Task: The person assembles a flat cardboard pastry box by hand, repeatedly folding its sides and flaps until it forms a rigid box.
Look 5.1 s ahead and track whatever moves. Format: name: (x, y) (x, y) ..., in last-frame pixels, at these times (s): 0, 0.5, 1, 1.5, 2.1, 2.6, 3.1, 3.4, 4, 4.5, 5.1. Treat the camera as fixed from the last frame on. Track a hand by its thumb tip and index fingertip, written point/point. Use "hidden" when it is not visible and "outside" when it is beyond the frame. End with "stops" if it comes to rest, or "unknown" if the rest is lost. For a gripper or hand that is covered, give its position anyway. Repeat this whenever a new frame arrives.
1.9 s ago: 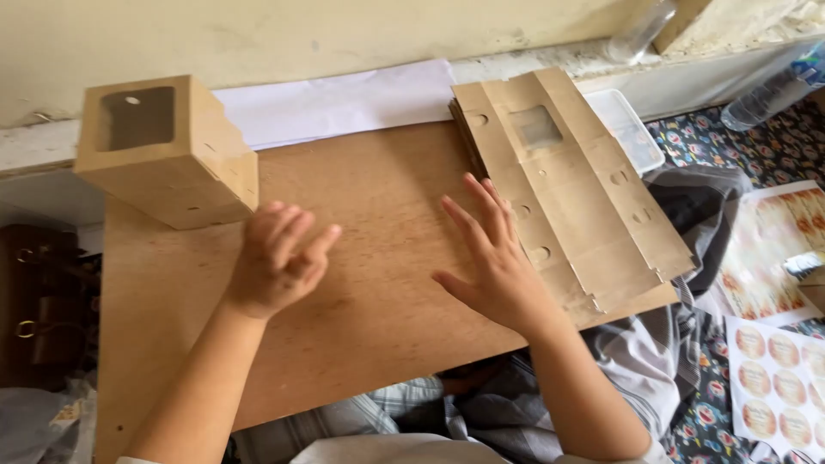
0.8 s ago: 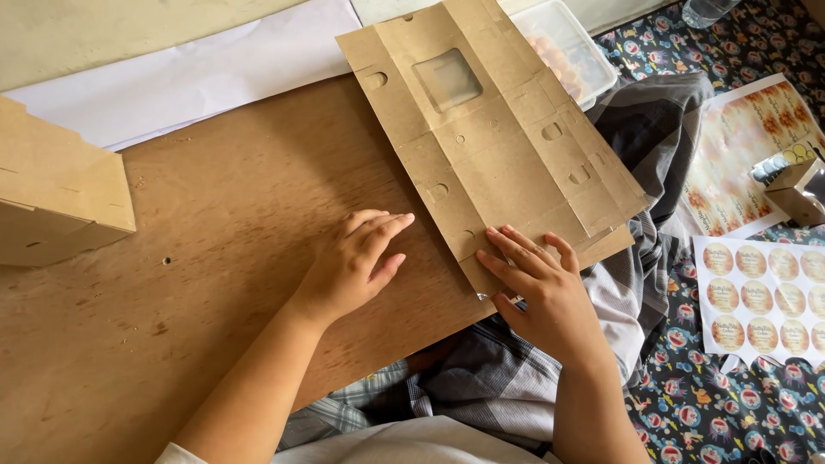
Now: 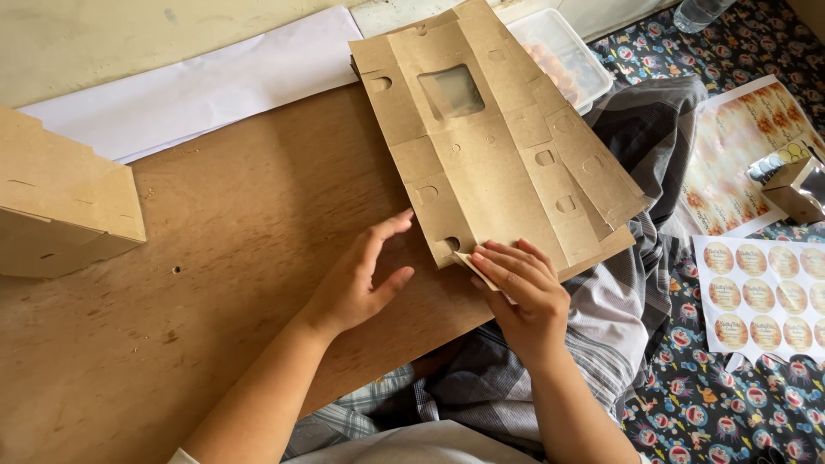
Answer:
flat brown cardboard box blank with window: (480, 152) (480, 155) (481, 157) (480, 156) (486, 151) (533, 129) (403, 183) (352, 166) (311, 167) (205, 268) (294, 256)
left hand: (416, 269)/(410, 219) (418, 284)/(432, 232) (417, 287)/(426, 241) (420, 288)/(414, 251) (418, 286)/(436, 242) (424, 289)/(437, 241) (301, 223)/(354, 192) (328, 217)/(297, 190) (296, 220)/(253, 181) outside/(202, 260) (260, 344)/(237, 305)
right hand: (469, 277)/(470, 258) (504, 278)/(488, 248) (488, 281)/(489, 269) (510, 279)/(501, 263) (566, 251)/(540, 247) (682, 268)/(649, 239) (449, 340)/(439, 300) (468, 265)/(476, 224) (473, 262)/(477, 213) (342, 345)/(348, 284) (360, 325)/(338, 302)

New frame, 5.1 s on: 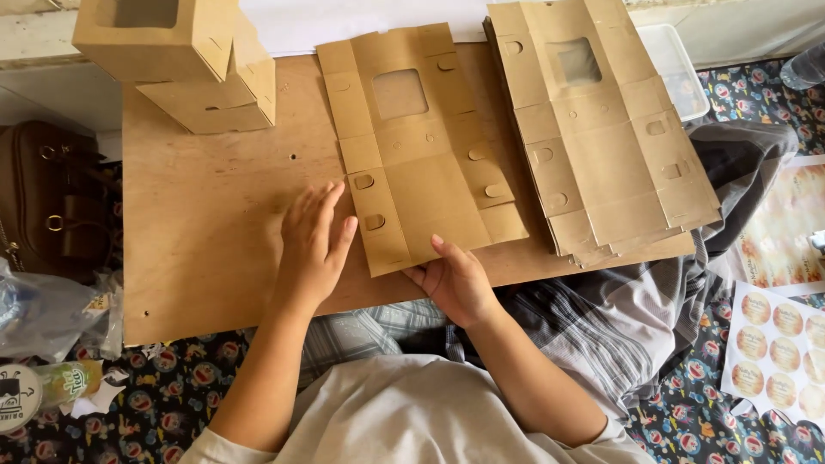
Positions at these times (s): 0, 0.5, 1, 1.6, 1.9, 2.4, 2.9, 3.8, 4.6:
flat brown cardboard box blank with window: (415, 152) (396, 153) (384, 154) (388, 160) (386, 154) (384, 154) (384, 151) stops
left hand: (359, 220)/(346, 185) (341, 224)/(321, 192) (329, 237)/(277, 227) (378, 285)/(352, 251) (389, 285)/(384, 255) (397, 298)/(395, 258) (378, 302)/(393, 258) (381, 256)/(401, 236) (395, 224)/(398, 231)
right hand: (439, 238)/(423, 215) (439, 268)/(429, 235) (467, 284)/(483, 233) (443, 287)/(454, 242) (424, 287)/(416, 252) (422, 318)/(403, 254) (431, 287)/(411, 253) (436, 245)/(417, 229) (414, 232)/(409, 231)

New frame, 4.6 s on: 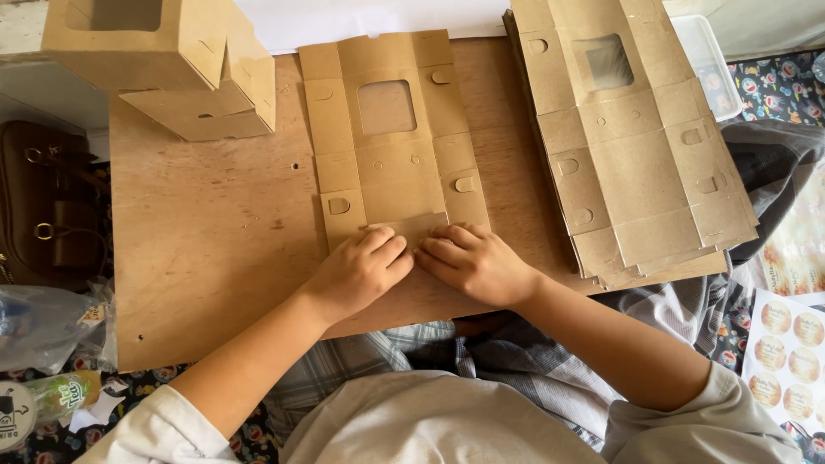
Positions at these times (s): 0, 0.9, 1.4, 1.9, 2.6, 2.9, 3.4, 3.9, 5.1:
flat brown cardboard box blank with window: (397, 168) (397, 171) (395, 170) (394, 170) (397, 178) (398, 178) (395, 179) (393, 181) (384, 182)
left hand: (403, 248)/(407, 254) (404, 269)/(397, 250) (398, 245)/(395, 232) (400, 241)/(393, 230) (404, 296)/(405, 265) (405, 304)/(400, 298) (413, 300)/(409, 261) (397, 306)/(401, 252) (345, 287)/(288, 247)
right hand: (425, 261)/(420, 259) (431, 260)/(427, 249) (426, 253)/(430, 223) (424, 257)/(435, 216) (431, 301)/(431, 262) (426, 316)/(429, 287) (418, 296)/(430, 263) (452, 292)/(449, 246) (469, 290)/(485, 211)

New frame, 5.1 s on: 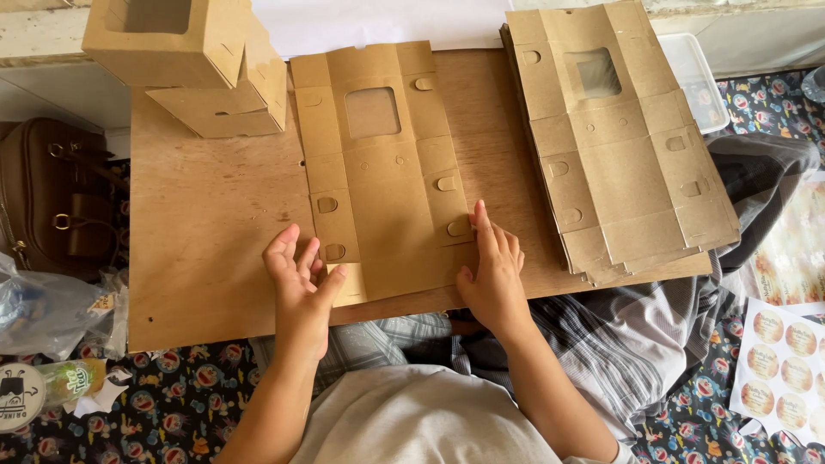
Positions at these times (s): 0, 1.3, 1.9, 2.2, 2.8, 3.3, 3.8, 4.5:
left hand: (347, 270)/(295, 231) (302, 248)/(286, 219) (316, 255)/(301, 225) (318, 266)/(312, 234) (317, 250)/(292, 222) (306, 273)/(323, 243) (319, 249)/(336, 232) (339, 232)/(354, 225)
right hand: (465, 278)/(480, 202) (412, 233)/(410, 194) (408, 224)/(405, 195) (407, 222)/(404, 194) (405, 222)/(402, 193) stops

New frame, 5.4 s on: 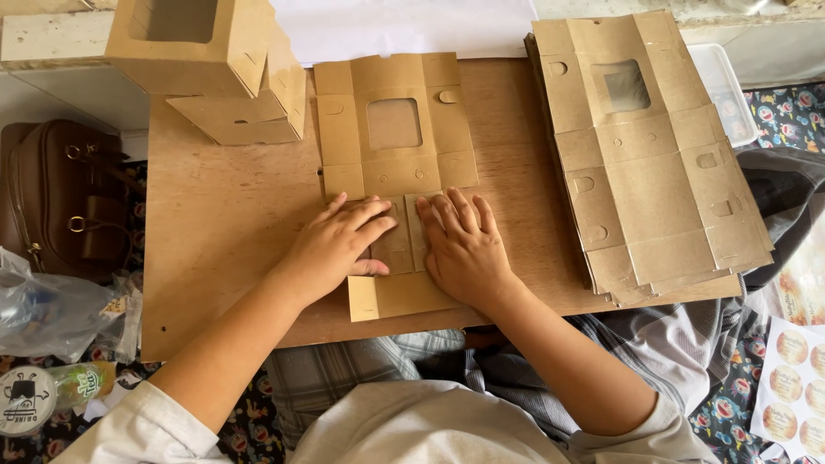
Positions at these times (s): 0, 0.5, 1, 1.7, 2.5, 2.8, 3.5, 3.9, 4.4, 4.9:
flat brown cardboard box blank with window: (402, 187) (404, 185) (404, 184) (406, 184) (402, 185) (403, 185) (408, 189) (403, 180) (405, 193) (404, 215)
left hand: (391, 276)/(392, 222) (392, 275)/(400, 230) (400, 270)/(396, 230) (385, 234)/(399, 200) (382, 263)/(395, 195) (386, 265)/(398, 202) (319, 283)/(370, 256) (373, 320)/(400, 280) (374, 301)/(374, 287) (363, 306)/(351, 306)
right hand: (438, 241)/(422, 199) (435, 245)/(411, 201) (431, 250)/(420, 203) (437, 238)/(424, 192) (440, 259)/(424, 189) (442, 278)/(427, 193) (469, 340)/(483, 253) (439, 310)/(434, 266) (459, 312)/(456, 260) (485, 285)/(469, 264)

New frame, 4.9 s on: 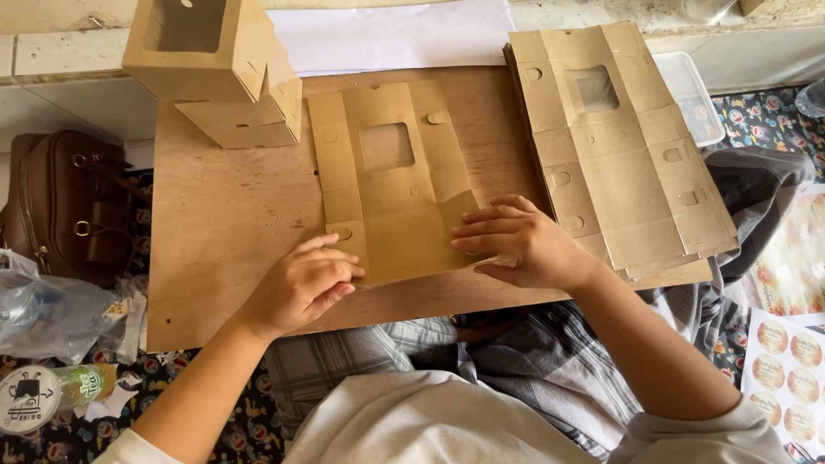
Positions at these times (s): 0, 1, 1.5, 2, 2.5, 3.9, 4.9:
flat brown cardboard box blank with window: (396, 204) (392, 177) (394, 173) (397, 173) (392, 174) (406, 206) (420, 206)
left hand: (358, 286)/(347, 287) (364, 209)/(369, 191) (393, 231)/(369, 210) (382, 243)/(370, 208) (397, 239)/(372, 204) (351, 254)/(300, 209) (345, 203)/(321, 171)
right hand: (471, 267)/(456, 246) (439, 186)/(451, 132) (394, 233)/(398, 201) (416, 231)/(410, 203) (404, 241)/(405, 202) (443, 231)/(444, 230) (474, 212)/(504, 166)

